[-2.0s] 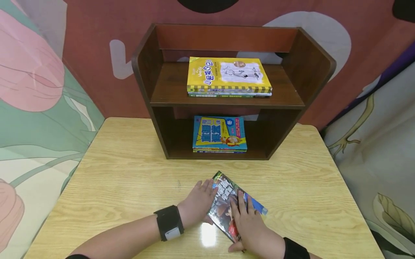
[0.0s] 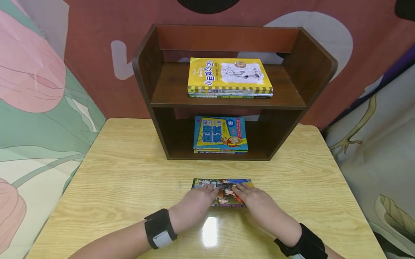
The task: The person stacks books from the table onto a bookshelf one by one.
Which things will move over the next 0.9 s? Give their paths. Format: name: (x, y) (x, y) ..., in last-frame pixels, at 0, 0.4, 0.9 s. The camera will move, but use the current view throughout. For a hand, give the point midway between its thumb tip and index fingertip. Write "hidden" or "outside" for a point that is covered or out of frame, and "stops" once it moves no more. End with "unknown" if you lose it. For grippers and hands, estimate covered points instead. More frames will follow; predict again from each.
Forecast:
colorful comic book: (223, 193) (226, 179) (235, 141)
left hand: (213, 196) (214, 185) (219, 146)
right hand: (244, 195) (245, 179) (259, 143)

